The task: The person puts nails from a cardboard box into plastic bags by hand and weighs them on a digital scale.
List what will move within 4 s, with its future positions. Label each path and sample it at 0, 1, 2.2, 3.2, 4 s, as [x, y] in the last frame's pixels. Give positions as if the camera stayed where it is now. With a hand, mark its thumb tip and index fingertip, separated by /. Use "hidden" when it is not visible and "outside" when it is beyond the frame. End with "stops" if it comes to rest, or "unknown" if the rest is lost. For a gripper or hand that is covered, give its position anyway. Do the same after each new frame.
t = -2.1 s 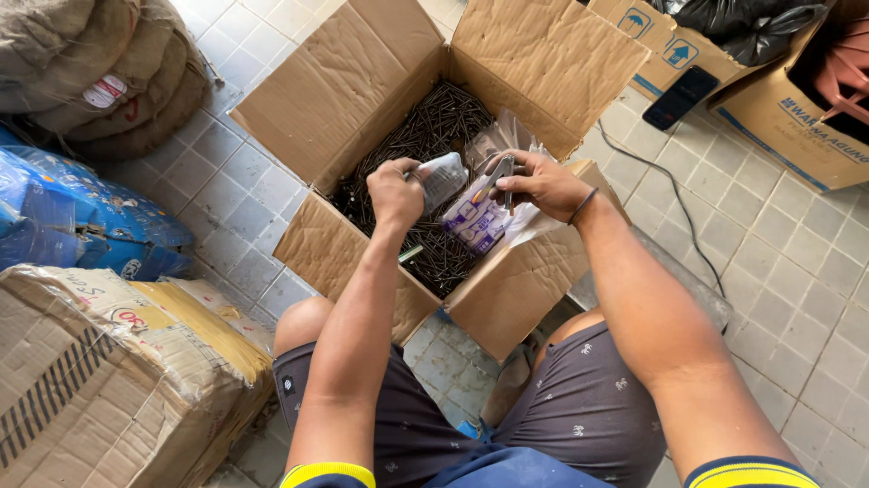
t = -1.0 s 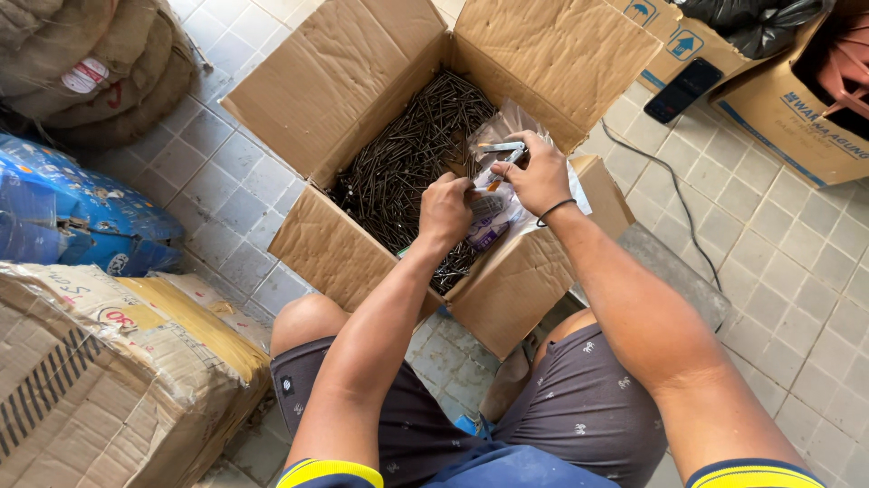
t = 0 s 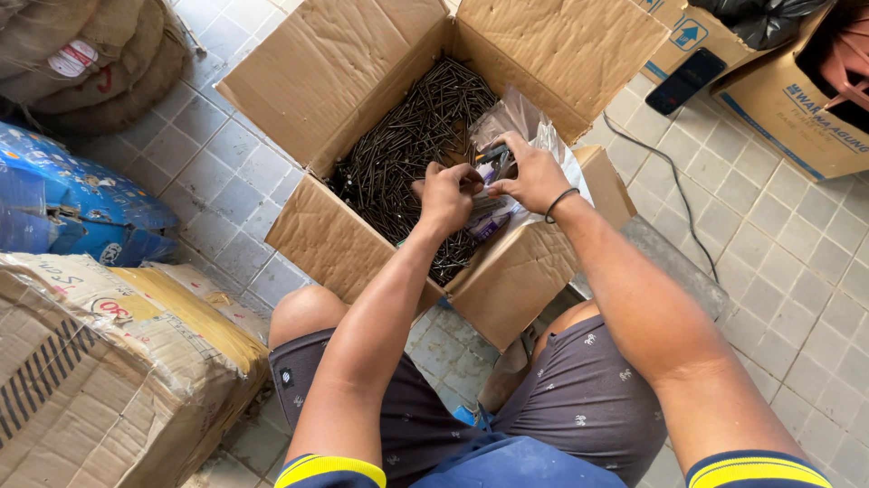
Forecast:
metal stapler with orange tip: [496, 160] [490, 164] [485, 159] [482, 158] [478, 166]
left hand: [491, 189]/[487, 184] [486, 180]/[487, 179] [491, 193]/[486, 159] [464, 190]/[468, 184] [472, 188]/[475, 186]
right hand: [483, 195]/[488, 150] [471, 182]/[484, 162] [467, 176]/[476, 158] [460, 171]/[460, 150] [462, 183]/[469, 155]

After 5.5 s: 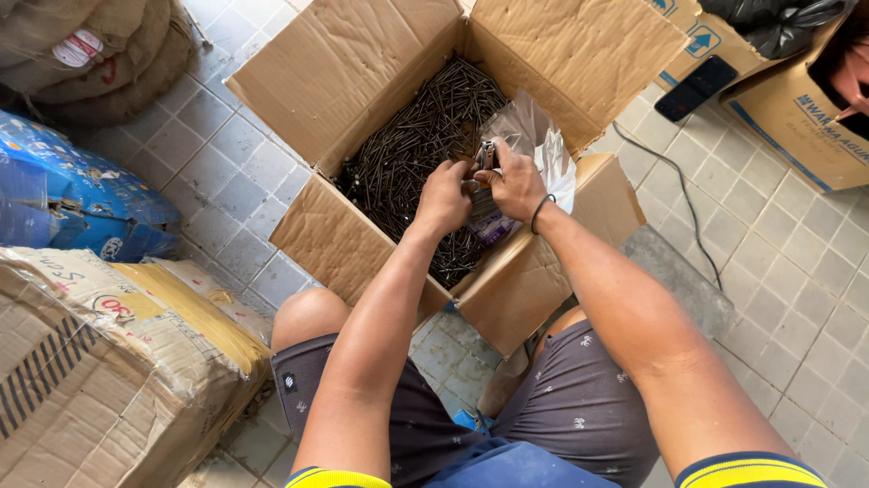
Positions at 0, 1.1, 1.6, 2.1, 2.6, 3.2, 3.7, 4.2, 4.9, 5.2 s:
metal stapler with orange tip: [486, 159] [502, 137] [476, 165] [480, 163] [476, 166] [471, 169] [471, 169] [471, 165] [472, 167] [515, 131]
left hand: [477, 191]/[479, 181] [461, 207]/[459, 188] [466, 198]/[465, 187] [465, 188]/[475, 173] [469, 194]/[470, 193] [467, 188]/[473, 186] [465, 187]/[468, 184] [480, 206]/[466, 164] [474, 193]/[476, 165] [472, 209]/[473, 177]
right hand: [468, 175]/[478, 157] [483, 139]/[490, 121] [455, 180]/[456, 155] [463, 172]/[465, 151] [458, 175]/[462, 154] [452, 182]/[458, 162] [452, 183]/[458, 163] [457, 181]/[463, 163] [452, 186]/[462, 162] [505, 127]/[510, 120]

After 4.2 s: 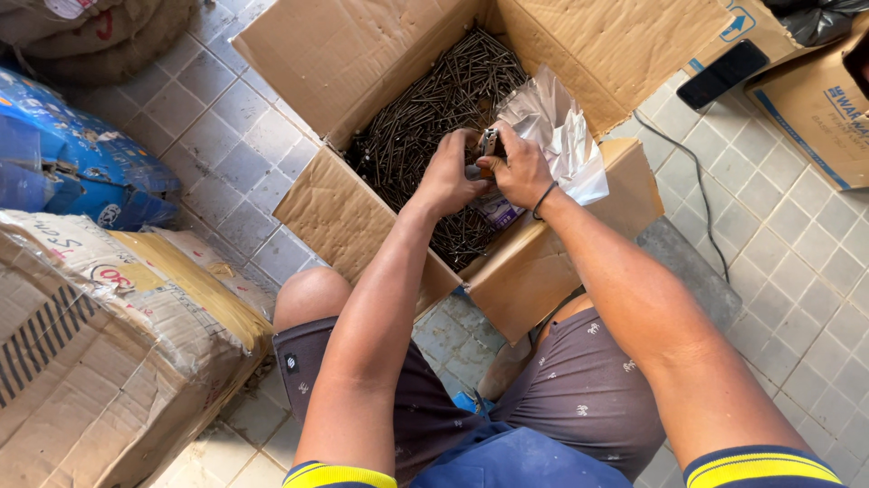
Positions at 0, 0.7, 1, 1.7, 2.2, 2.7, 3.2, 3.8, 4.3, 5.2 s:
clear plastic bag filled with nails: [481, 180] [485, 187] [498, 182] [497, 178] [487, 188] [454, 137] [515, 164] [523, 193] [603, 228] [683, 457]
metal stapler with orange tip: [487, 145] [488, 147] [537, 110] [504, 159] hidden hidden hidden hidden hidden [513, 168]
left hand: [494, 189]/[482, 143] [488, 175]/[492, 145] [485, 191]/[488, 157] [502, 195]/[489, 162] [507, 190]/[517, 170] [499, 143]/[460, 125] [476, 143]/[479, 135] [510, 181]/[512, 166] [604, 186]/[611, 151] [702, 382]/[714, 368]
right hand: [471, 161]/[479, 142] [466, 166]/[478, 141] [527, 105]/[532, 98] [500, 163]/[497, 160] [501, 156]/[489, 164] [487, 192]/[503, 150] [583, 134]/[504, 130] [522, 203]/[514, 176] [658, 249]/[615, 197] [688, 436]/[681, 437]

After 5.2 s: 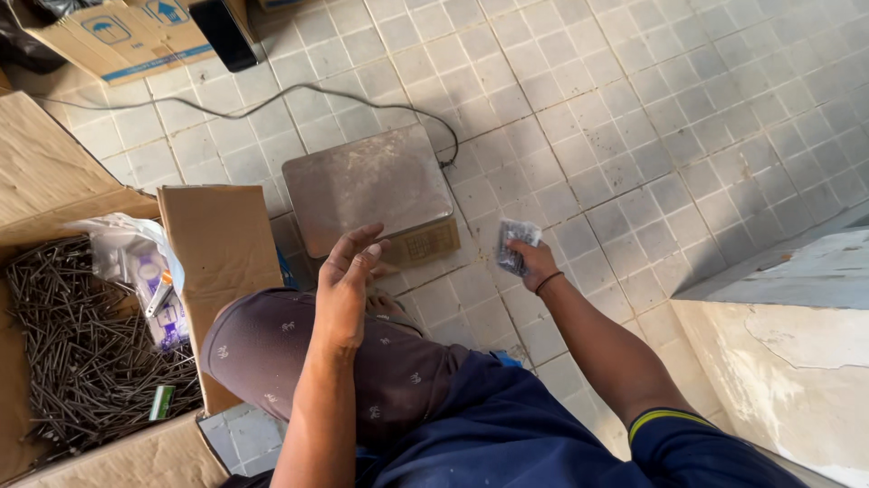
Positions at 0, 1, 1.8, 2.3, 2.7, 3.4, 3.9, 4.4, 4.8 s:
thin translucent white plastic bag: [125, 239] [125, 239] [125, 239] [170, 233] [35, 247] [39, 336] [28, 363] [86, 364] [81, 365]
left hand: [376, 255]/[380, 232] [298, 273]/[305, 246] [71, 390]/[74, 384] [73, 382]/[82, 374] [125, 358]/[26, 357] [143, 365]/[141, 360] [120, 363]/[119, 382] [48, 398]/[63, 396] [68, 381]/[74, 375]
right hand: [497, 237]/[508, 235] [492, 276]/[515, 237] [121, 258]/[123, 238] [156, 224]/[160, 208] [71, 229]/[72, 216] outside/[15, 311] [46, 393]/[61, 371] [88, 345]/[91, 332] [73, 355]/[90, 357]

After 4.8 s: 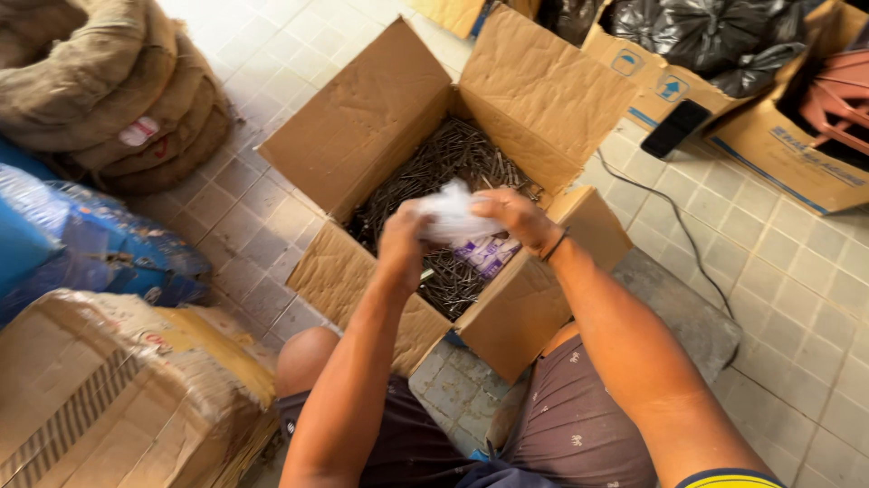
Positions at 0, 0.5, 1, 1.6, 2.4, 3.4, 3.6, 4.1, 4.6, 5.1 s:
thin translucent white plastic bag: [452, 217] [445, 226] [456, 225] [451, 222] [451, 226] [440, 231] [447, 237] [458, 253] [449, 254] [453, 264]
left hand: [440, 217]/[432, 212] [456, 239]/[437, 251] [474, 236]/[455, 235] [437, 224]/[439, 216] [445, 240]/[433, 225] [442, 239]/[435, 244] [450, 235]/[445, 241] [435, 249]/[430, 246] [426, 256]/[419, 247] [421, 266]/[423, 273]
right hand: [470, 214]/[462, 220] [460, 227]/[447, 213] [469, 218]/[470, 214] [446, 231]/[461, 217] [466, 223]/[462, 216] [460, 241]/[438, 229] [460, 256]/[449, 234] [447, 227]/[441, 224] [496, 218]/[483, 214] [408, 235]/[385, 215]

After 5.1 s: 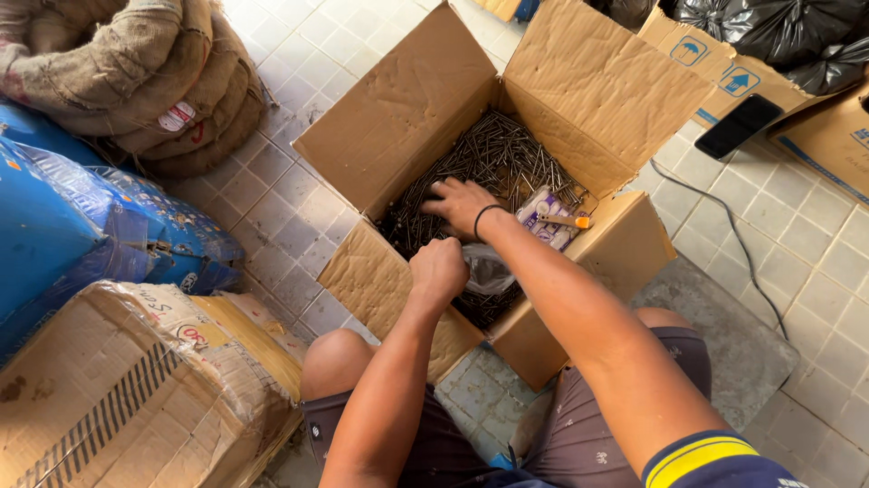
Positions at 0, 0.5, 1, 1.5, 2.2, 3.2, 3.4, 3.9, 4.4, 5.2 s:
thin translucent white plastic bag: [485, 268] [487, 267] [488, 260] [491, 262] [491, 259] [490, 244] [489, 242] [489, 246] [473, 237] [470, 229]
handful of dark nails: hidden hidden hidden hidden [499, 179] [502, 197] [503, 196] [477, 212] [470, 230] [472, 233]
left hand: [452, 268]/[453, 276] [454, 265]/[451, 275] [464, 264]/[455, 265] [467, 262]/[461, 258] [467, 262]/[457, 254] [470, 244]/[457, 236] [469, 241]/[455, 234] [468, 236]/[455, 230] [469, 236]/[467, 231] [463, 237]/[452, 232]
right hand: [439, 236]/[416, 213] [476, 209]/[461, 204] [508, 212]/[499, 194] [497, 212]/[493, 211] [492, 183]/[500, 193] [480, 173]/[475, 177] [483, 188]/[469, 172] [470, 221]/[460, 195] [469, 240]/[448, 228] [477, 230]/[462, 237]

